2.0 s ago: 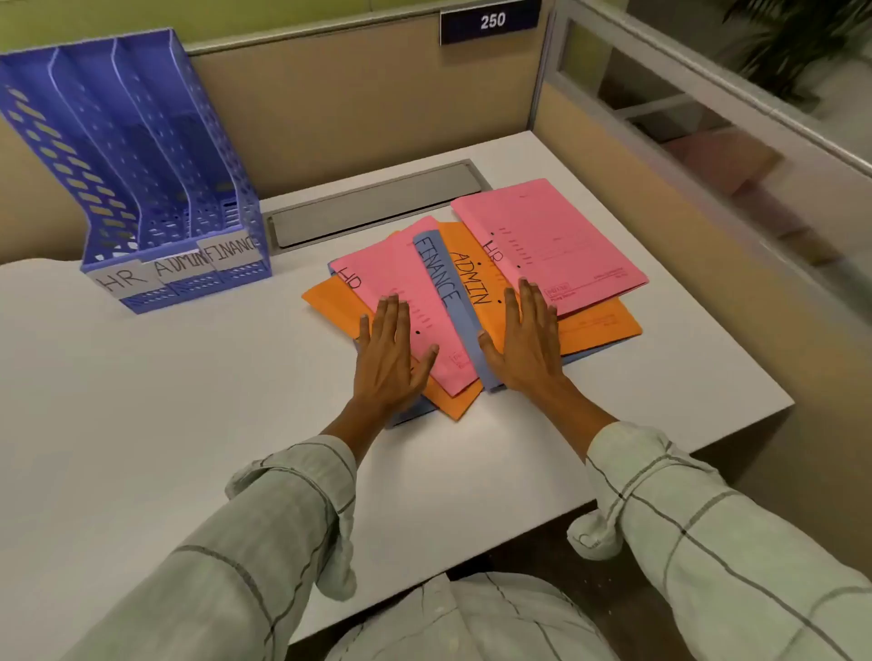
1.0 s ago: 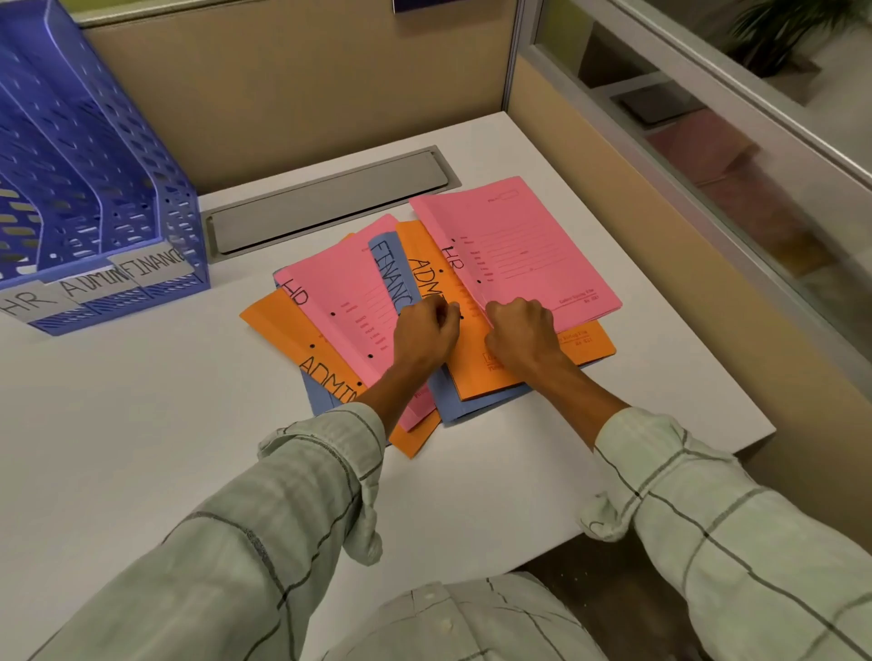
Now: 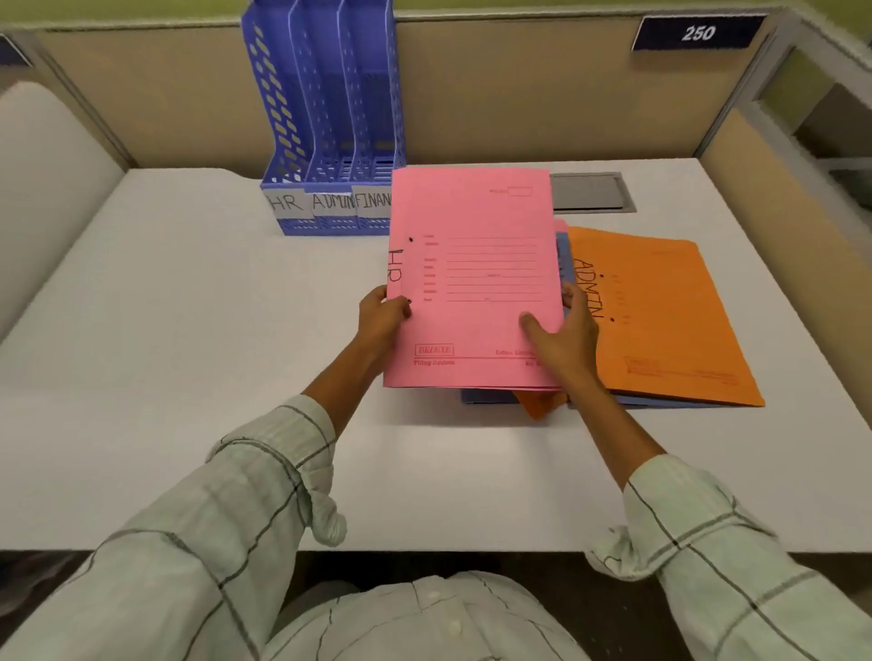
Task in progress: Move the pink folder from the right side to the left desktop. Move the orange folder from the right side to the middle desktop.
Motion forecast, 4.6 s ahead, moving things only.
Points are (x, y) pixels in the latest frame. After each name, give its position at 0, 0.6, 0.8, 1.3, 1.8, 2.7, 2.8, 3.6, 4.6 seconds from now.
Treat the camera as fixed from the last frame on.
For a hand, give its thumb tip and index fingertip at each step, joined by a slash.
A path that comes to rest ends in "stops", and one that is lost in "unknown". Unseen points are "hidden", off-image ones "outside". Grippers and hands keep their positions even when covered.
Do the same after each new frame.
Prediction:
pink HR folder: (474, 277) (219, 310) (161, 335) (82, 373) stops
left hand: (406, 310)/(409, 295) (144, 332)/(130, 323) (77, 357)/(62, 345) outside outside (264, 372)/(256, 336) (301, 368)/(293, 330) (533, 355)/(524, 316) (574, 330)/(556, 323)
right hand: (526, 314)/(559, 287) (247, 345)/(287, 309) (173, 371)/(219, 329) (65, 419)/(121, 365) (67, 430)/(116, 375) (275, 399)/(318, 357) (315, 393)/(359, 352) (549, 375)/(593, 342) (613, 367)/(613, 354)

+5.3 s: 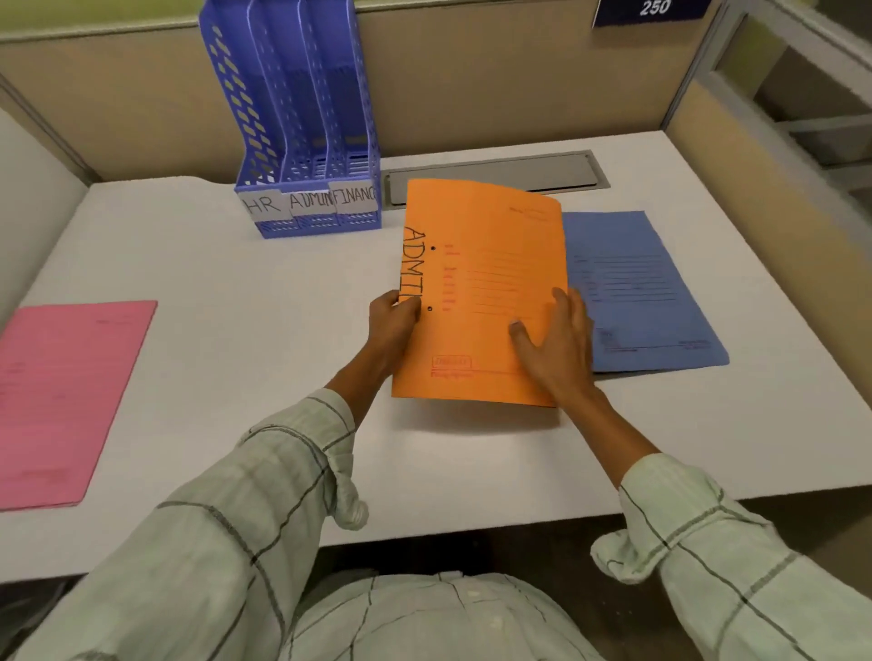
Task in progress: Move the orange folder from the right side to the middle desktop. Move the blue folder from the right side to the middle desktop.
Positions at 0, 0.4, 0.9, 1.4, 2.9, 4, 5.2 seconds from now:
orange ADMIN folder: (482, 292) (335, 325) (236, 369) (234, 378) (220, 386) stops
blue FINANCE folder: (634, 289) (634, 289) (634, 289) (634, 289) (634, 289) (637, 278) (431, 362)
left hand: (410, 311)/(422, 304) (248, 354)/(252, 348) (153, 409)/(143, 389) (159, 430)/(147, 408) (476, 365)/(453, 326) (562, 284)/(563, 303) (360, 398)/(343, 378)
right hand: (508, 326)/(551, 293) (371, 360)/(416, 325) (256, 411)/(298, 372) (247, 427)/(290, 394) (507, 374)/(549, 344) (604, 344)/(601, 336) (457, 383)/(492, 359)

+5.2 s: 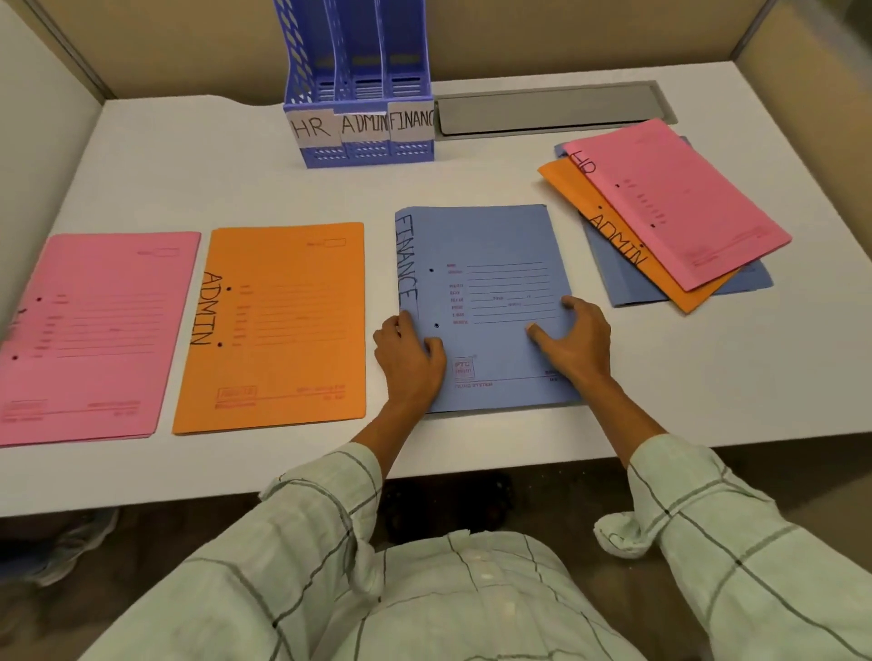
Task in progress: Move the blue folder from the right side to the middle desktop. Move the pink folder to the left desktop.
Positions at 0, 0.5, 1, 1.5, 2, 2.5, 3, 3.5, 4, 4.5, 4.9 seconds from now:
pink HR folder: (674, 200) (674, 200) (674, 200) (674, 200) (685, 197) (627, 202) (485, 231) (248, 289) (144, 321) (154, 322) (126, 331)
left hand: (431, 338)/(411, 318) (434, 351)/(415, 316) (507, 318)/(490, 277) (629, 272)/(621, 254) (649, 240)/(633, 241) (582, 243)/(586, 221) (420, 252)/(420, 249) (141, 312)/(132, 305) outside outside (89, 335)/(66, 311)
right hand: (530, 324)/(564, 301) (513, 347)/(544, 317) (566, 319)/(593, 294) (671, 278)/(689, 253) (681, 263)/(677, 257) (652, 254)/(669, 231) (546, 249)/(570, 229) (244, 324)/(284, 269) (108, 375)/(156, 321) (108, 387)/(140, 352) (152, 360)/(167, 321)

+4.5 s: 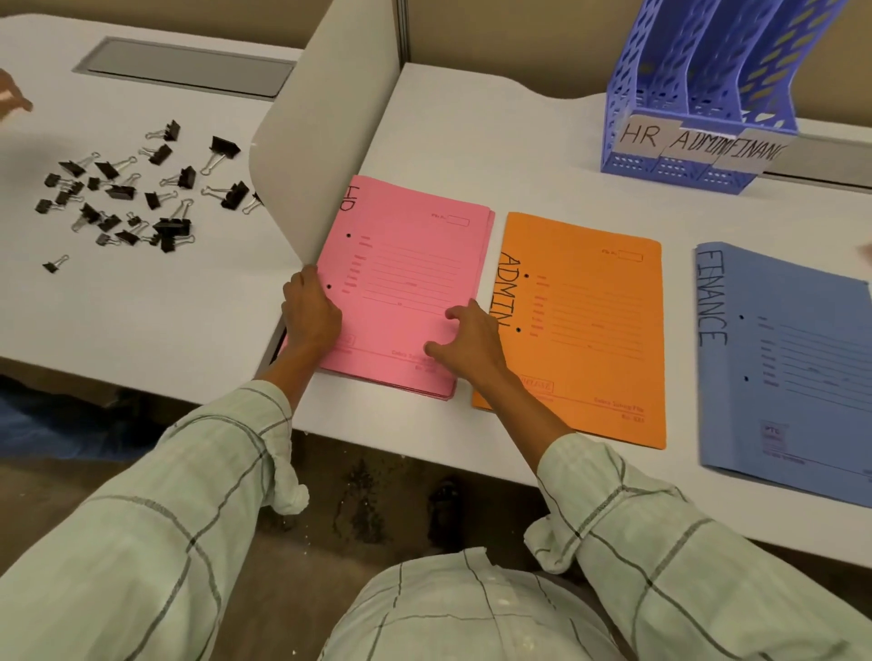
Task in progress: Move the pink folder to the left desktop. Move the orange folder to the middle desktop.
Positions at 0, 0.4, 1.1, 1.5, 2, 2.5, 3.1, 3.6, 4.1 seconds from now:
pink HR folder: (406, 282) (377, 280) stops
orange ADMIN folder: outside outside outside outside outside outside (664, 282) (563, 322) (563, 322)
left hand: (316, 301)/(312, 276) (421, 289)/(404, 261) (827, 348)/(821, 319) outside outside outside (625, 286)/(635, 282) (517, 329)/(509, 310) (516, 341)/(506, 298)
right hand: (426, 343)/(448, 316) (490, 333)/(503, 297) (865, 400)/outside outside outside outside (789, 338)/(828, 312) (641, 366)/(672, 340) (612, 383)/(647, 345)

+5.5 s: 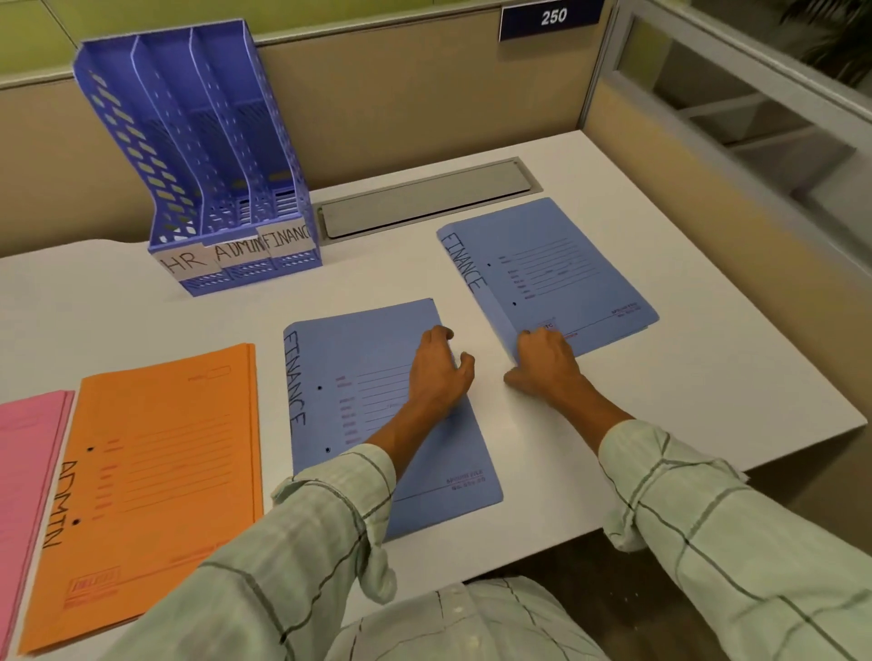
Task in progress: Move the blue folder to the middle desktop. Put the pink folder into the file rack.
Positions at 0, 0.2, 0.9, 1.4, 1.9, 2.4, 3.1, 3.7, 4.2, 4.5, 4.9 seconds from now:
pink HR folder: (23, 491) (23, 491) (23, 491) (23, 491) (23, 491) (23, 491) (33, 513) outside outside outside (66, 63)
blue FINANCE folder: (545, 279) (544, 281) (430, 320) (400, 401) (402, 406) (368, 414) stops
left hand: (467, 351)/(449, 334) (481, 335)/(457, 325) (372, 373)/(357, 359) (328, 453)/(307, 443) (284, 461)/(257, 438) outside outside outside outside outside (83, 137)/(61, 87)
right hand: (509, 372)/(523, 349) (520, 363)/(519, 348) (464, 351)/(500, 320) (443, 425)/(474, 392) (409, 439)/(442, 396) (48, 495)/(77, 437) outside outside outside outside (59, 166)/(39, 28)

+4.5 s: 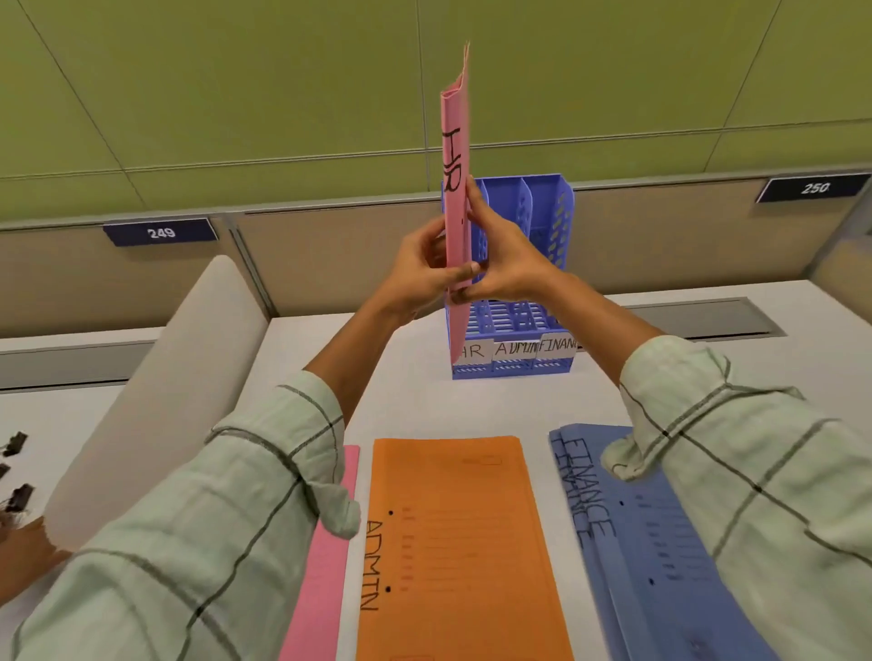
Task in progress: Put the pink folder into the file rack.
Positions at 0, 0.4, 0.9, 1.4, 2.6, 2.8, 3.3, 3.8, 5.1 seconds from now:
pink HR folder: (324, 579) (324, 579) (324, 579) (324, 579) (293, 555) (285, 548) (281, 426) (413, 273) (446, 242)
pink HR folder: (458, 211) (471, 200) (471, 220) (461, 248) (450, 265) stops
left hand: (473, 274)/(461, 228) (481, 257)/(471, 220) (478, 278)/(469, 251) (450, 315)/(431, 298) (244, 553)/(189, 550) (225, 543)/(190, 536) (230, 447)/(229, 418) (394, 331)/(390, 276) (456, 263)/(452, 249)
right hand: (450, 296)/(473, 180) (461, 276)/(484, 184) (458, 299)/(477, 222) (460, 339)/(476, 270) (277, 629)/(311, 533) (252, 631)/(307, 530) (209, 510)/(312, 415) (347, 376)/(440, 238) (460, 309)/(470, 226)

